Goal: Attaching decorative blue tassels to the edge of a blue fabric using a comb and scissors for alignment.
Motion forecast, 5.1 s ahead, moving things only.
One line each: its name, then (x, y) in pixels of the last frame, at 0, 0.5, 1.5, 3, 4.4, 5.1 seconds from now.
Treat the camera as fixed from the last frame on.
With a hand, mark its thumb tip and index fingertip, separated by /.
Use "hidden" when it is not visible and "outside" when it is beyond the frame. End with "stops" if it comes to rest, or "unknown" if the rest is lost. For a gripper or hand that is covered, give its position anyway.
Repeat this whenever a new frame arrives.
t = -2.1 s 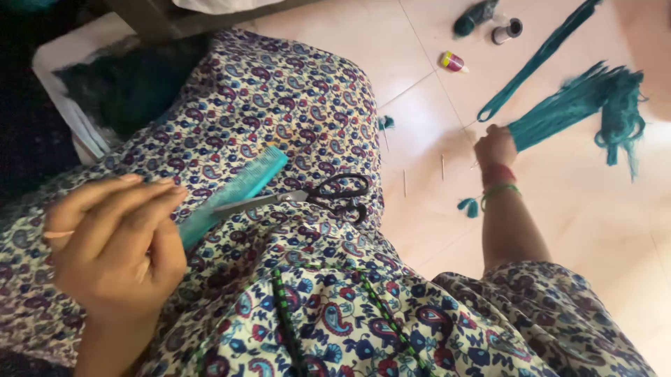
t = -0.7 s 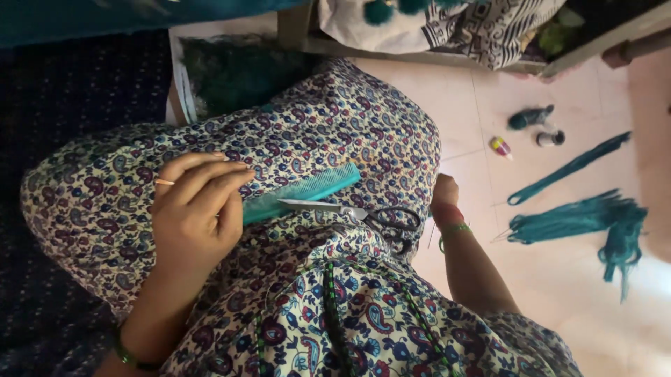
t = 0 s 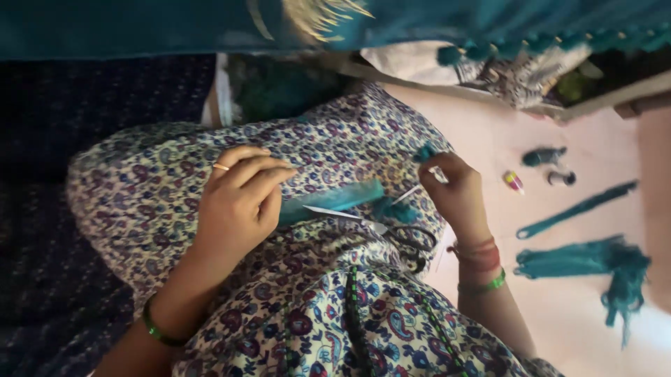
teal fabric with tasselled edge: (315, 26) (315, 26) (315, 26) outside outside outside
small teal tassel: (424, 154) (354, 167) (403, 142) hidden (412, 134) (413, 134)
sewing needle: hidden (362, 177) (452, 162) (377, 123) (444, 104) (471, 91)
left hand: (279, 179)/(290, 170) (354, 182)/(353, 164) (371, 108)/(369, 83) (389, 147)/(399, 139) (400, 120)/(422, 135) (401, 123)/(417, 117)
right hand: (424, 175)/(423, 170) (381, 183)/(383, 176) (424, 150)/(434, 141) (412, 129)/(412, 136) (465, 92)/(475, 93) (474, 82)/(476, 86)

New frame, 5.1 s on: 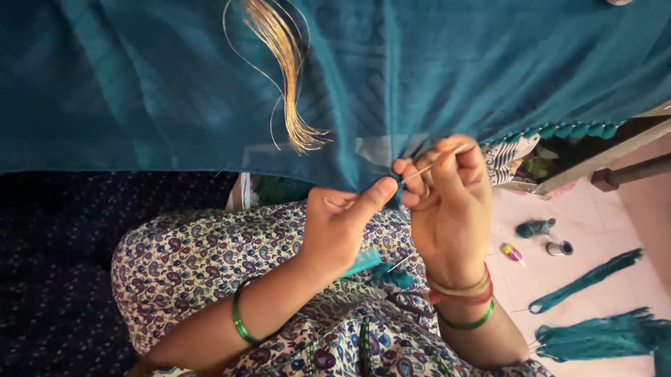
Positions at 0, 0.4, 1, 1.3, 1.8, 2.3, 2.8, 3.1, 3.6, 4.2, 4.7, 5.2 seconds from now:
teal fabric with tasselled edge: (335, 89) (339, 90) (348, 95) (342, 94) (342, 92) (375, 121) (342, 123) (346, 126) (310, 114) stops
small teal tassel: (396, 193) (400, 203) (399, 199) (403, 199) (419, 183) (418, 187) (382, 192) (394, 191) (405, 175) stops
small teal tassel: (392, 276) (392, 276) (392, 276) (392, 276) (392, 276) (392, 276) (392, 276) (392, 276) hidden hidden (385, 246) (388, 248)
sewing needle: (432, 163) (434, 177) (433, 168) (444, 197) (434, 175) (460, 282) (468, 315) (488, 307) hidden hidden hidden hidden
sewing needle: (401, 263) (401, 263) (401, 263) (401, 263) (401, 263) (401, 263) (401, 263) (401, 263) (390, 244) (391, 238) hidden hidden
left hand: (388, 185)/(400, 181) (387, 194)/(394, 212) (386, 191)/(402, 200) (395, 188)/(410, 185) (402, 194)/(410, 182) (376, 193)/(378, 185) (343, 208)/(338, 189) (352, 219)/(354, 207) (400, 260)/(399, 233) (376, 250)/(378, 243) (366, 250)/(378, 248) (350, 207)/(334, 174)
right hand: (437, 156)/(440, 159) (447, 162)/(455, 166) (437, 160)/(444, 160) (435, 182)/(449, 182) (453, 166)/(457, 168) (430, 229)/(431, 226) (471, 306)/(475, 306) (430, 280)/(425, 263) (403, 248)/(398, 239) (393, 241)/(400, 230) (399, 230)/(396, 228) (401, 237)/(398, 230)

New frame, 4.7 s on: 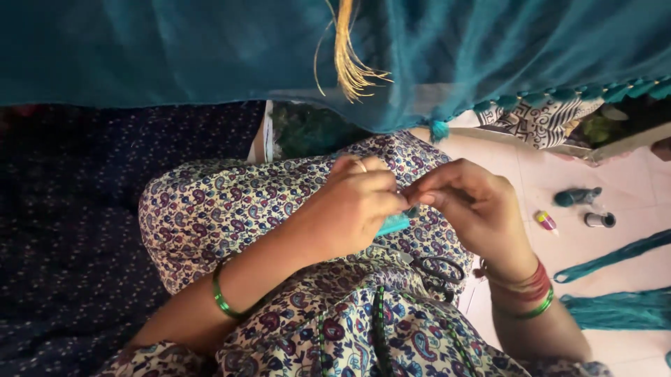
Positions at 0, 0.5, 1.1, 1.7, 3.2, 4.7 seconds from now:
teal fabric with tasselled edge: (325, 58) (325, 58) (358, 8) (333, 5) (329, 1) outside
small teal tassel: (410, 212) (413, 213) (433, 182) (414, 163) hidden (437, 149)
left hand: (389, 215)/(402, 213) (373, 165)/(356, 127) (410, 116)/(418, 105) (402, 161)/(409, 165) (424, 150)/(428, 145) (423, 151)/(422, 147)
right hand: (428, 194)/(424, 192) (429, 202)/(426, 194) (451, 181)/(452, 173) (410, 127)/(402, 133) (442, 144)/(437, 147) (464, 118)/(476, 119)

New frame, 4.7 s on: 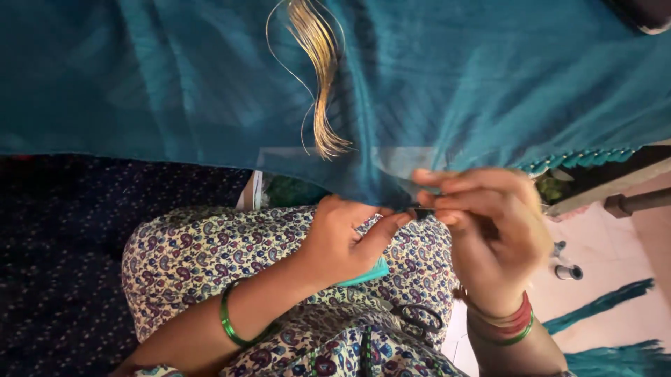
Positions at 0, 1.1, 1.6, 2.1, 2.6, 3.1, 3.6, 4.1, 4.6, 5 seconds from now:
teal plastic comb: (366, 273) (366, 273) (366, 273) (366, 273) (366, 273) (366, 273) (335, 285) (383, 307) (414, 249) (422, 281)
teal fabric with tasselled edge: (335, 89) (358, 87) (334, 91) (328, 86) (324, 79) (341, 97) (327, 83) (322, 86) (323, 90) (318, 83)
small teal tassel: (417, 213) (423, 202) (392, 219) (390, 210) (379, 207) (386, 195) (390, 202) (381, 204) stops
sewing needle: (428, 210) (489, 205) (457, 228) (485, 275) (491, 277) (491, 277) hidden hidden hidden hidden
left hand: (403, 219)/(403, 215) (411, 223)/(409, 218) (389, 209)/(400, 204) (384, 209)/(394, 210) (365, 201)/(355, 186) (399, 181)/(388, 179) (407, 179)/(409, 184) (399, 185)/(395, 195) (395, 194)/(383, 197) (397, 188)/(389, 195)
right hand: (437, 199)/(447, 201) (483, 200)/(499, 191) (454, 242)/(458, 239) (475, 284)/(488, 282) (400, 189)/(390, 184) (358, 262)/(352, 252) (353, 282)/(336, 264) (432, 266)/(418, 250) (470, 240)/(441, 215) (463, 250)/(431, 231)

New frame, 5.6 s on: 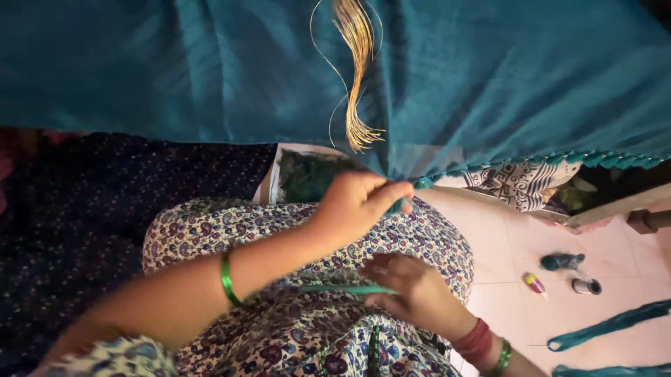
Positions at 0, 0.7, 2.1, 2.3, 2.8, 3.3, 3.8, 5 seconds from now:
teal plastic comb: (344, 287) (352, 263) stops
teal fabric with tasselled edge: (335, 75) (342, 74) (327, 69) (331, 69) (305, 67) (315, 66) (333, 82) (336, 80)
small teal tassel: (395, 205) hidden hidden (414, 199) hidden hidden hidden (410, 207)
single gold thread strand: (332, 65) (332, 65) (332, 65) (332, 65) (332, 65) (319, 44) hidden hidden
left hand: (407, 191)/(406, 204) (412, 190)/(407, 194) (412, 197)/(414, 199) (413, 189)/(423, 195) (407, 198)/(410, 197) (408, 193)/(407, 192) (415, 195)/(419, 194) (408, 190)/(415, 193)
right hand: (371, 300)/(362, 272) (402, 198)/(391, 193) (416, 199)/(404, 199) (416, 205)/(406, 212) (345, 99)/(346, 77) (337, 101)/(338, 77) (421, 220)/(416, 212) (418, 245)/(421, 207)

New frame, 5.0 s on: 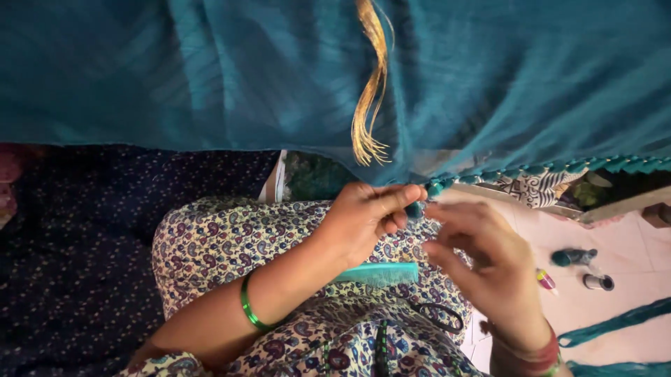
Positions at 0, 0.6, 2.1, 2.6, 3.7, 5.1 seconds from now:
teal fabric with tasselled edge: (335, 82) (325, 85) (324, 88) (325, 95) (326, 84) (338, 84)
small teal tassel: (414, 210) (410, 205) hidden (401, 197) hidden hidden
left hand: (411, 194)/(419, 196) (408, 187)/(413, 188) (410, 191)/(414, 196) (403, 180)/(409, 184) (416, 207)/(416, 197) (404, 197)/(400, 187)
right hand: (423, 251)/(426, 213) (508, 277)/(509, 252) (409, 256)/(394, 212) (466, 277)/(468, 253) (446, 173)/(435, 165) (444, 206)/(425, 200)

